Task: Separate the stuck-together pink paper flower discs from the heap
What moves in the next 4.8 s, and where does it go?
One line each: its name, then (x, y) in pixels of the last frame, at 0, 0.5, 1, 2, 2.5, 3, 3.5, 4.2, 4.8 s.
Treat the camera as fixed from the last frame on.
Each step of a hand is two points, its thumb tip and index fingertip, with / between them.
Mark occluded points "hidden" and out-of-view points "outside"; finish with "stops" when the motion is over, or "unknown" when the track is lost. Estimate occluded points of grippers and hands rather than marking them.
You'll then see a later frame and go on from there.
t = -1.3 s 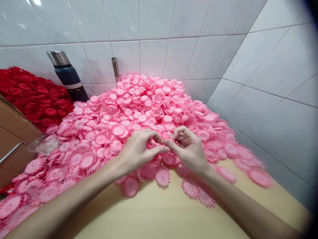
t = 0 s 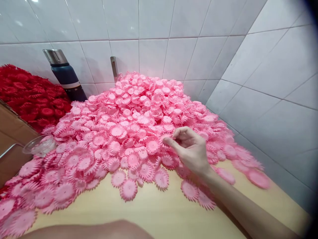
right hand: (164, 139)/(172, 138) (167, 138)/(175, 138) (165, 142)/(175, 143) (164, 143)/(173, 143) (165, 144)/(173, 142) (163, 142)/(171, 140) (162, 145)/(176, 147) (165, 141)/(176, 144) (165, 142)/(176, 139)

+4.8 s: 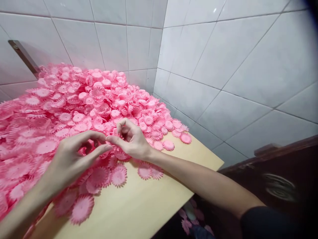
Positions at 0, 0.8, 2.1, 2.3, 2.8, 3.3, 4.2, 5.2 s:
small stack of pink paper flower discs: (111, 136) (111, 136) (104, 140) (107, 139) (115, 136) (110, 139) (104, 142) (106, 145)
left hand: (109, 147)/(108, 144) (76, 125)/(70, 122) (91, 138)/(92, 145) (90, 135)/(90, 143) (67, 124)/(66, 128) (109, 147)/(105, 146) (107, 147)/(106, 148) (110, 153)/(111, 158)
right hand: (103, 144)/(118, 135) (106, 140)/(112, 136) (102, 145)/(114, 140) (103, 144)/(116, 141) (108, 141)/(118, 140) (106, 141)/(117, 135) (103, 148)/(106, 135) (102, 152)/(108, 142)

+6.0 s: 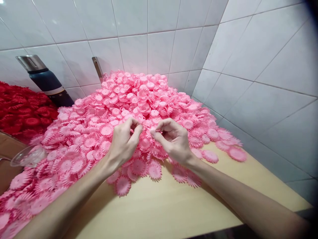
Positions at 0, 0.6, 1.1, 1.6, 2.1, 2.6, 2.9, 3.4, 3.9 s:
left hand: (142, 126)/(142, 133) (132, 119)/(127, 117) (153, 137)/(150, 138) (155, 145)/(152, 142) (143, 128)/(140, 130) (114, 107)/(114, 111) (132, 118)/(130, 113) (153, 140)/(152, 140) (151, 140)/(148, 137)

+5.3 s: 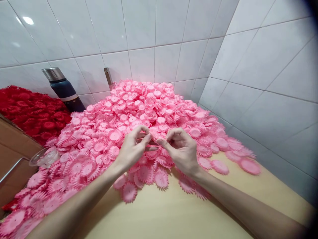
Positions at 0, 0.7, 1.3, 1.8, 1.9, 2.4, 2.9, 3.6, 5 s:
left hand: (157, 135)/(153, 138) (135, 122)/(131, 119) (161, 150)/(161, 149) (153, 139)/(153, 143) (151, 136)/(150, 139) (128, 119)/(125, 119) (155, 139)/(153, 140) (153, 144)/(155, 146) (151, 141)/(153, 145)
right hand: (158, 141)/(166, 140) (156, 142)/(161, 138) (157, 143)/(167, 143) (156, 143)/(163, 140) (156, 142)/(164, 139) (160, 143)/(162, 139) (156, 142)/(165, 139) (154, 144)/(159, 140) (154, 145)/(160, 139)

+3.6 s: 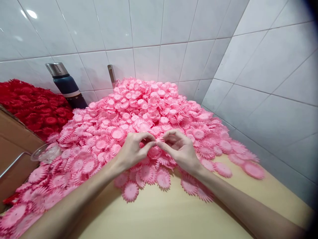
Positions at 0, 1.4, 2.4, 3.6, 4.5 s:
small stack of pink paper flower discs: (158, 140) (156, 142) (168, 134) (169, 136) hidden
left hand: (157, 144)/(158, 146) (155, 141)/(156, 145) (148, 127)/(144, 128) (143, 125)/(142, 128) (89, 131)/(88, 124)
right hand: (158, 144)/(163, 139) (157, 145)/(164, 139) (164, 137)/(171, 135) (165, 138)/(172, 136) (164, 139)/(163, 136)

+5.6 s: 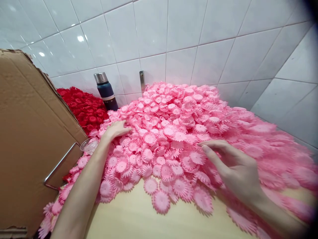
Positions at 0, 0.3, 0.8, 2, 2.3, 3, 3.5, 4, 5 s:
clump of pink paper flower discs: hidden (125, 130) (125, 126) (166, 138) (190, 174) hidden hidden hidden hidden
left hand: (130, 131)/(128, 125) (130, 135)/(130, 123) (129, 131)/(130, 121) (172, 154)/(179, 141) (197, 192)/(206, 185) (150, 126)/(149, 105) (186, 182)/(188, 179) (179, 164)/(180, 162) (199, 164)/(197, 148)
right hand: (205, 150)/(202, 148) (204, 150)/(202, 148) (205, 149)/(203, 148) (190, 157)/(178, 147) (201, 147)/(188, 142) (194, 159)/(191, 142) (197, 164)/(190, 161) (198, 180)/(197, 186) (201, 155)/(196, 155)

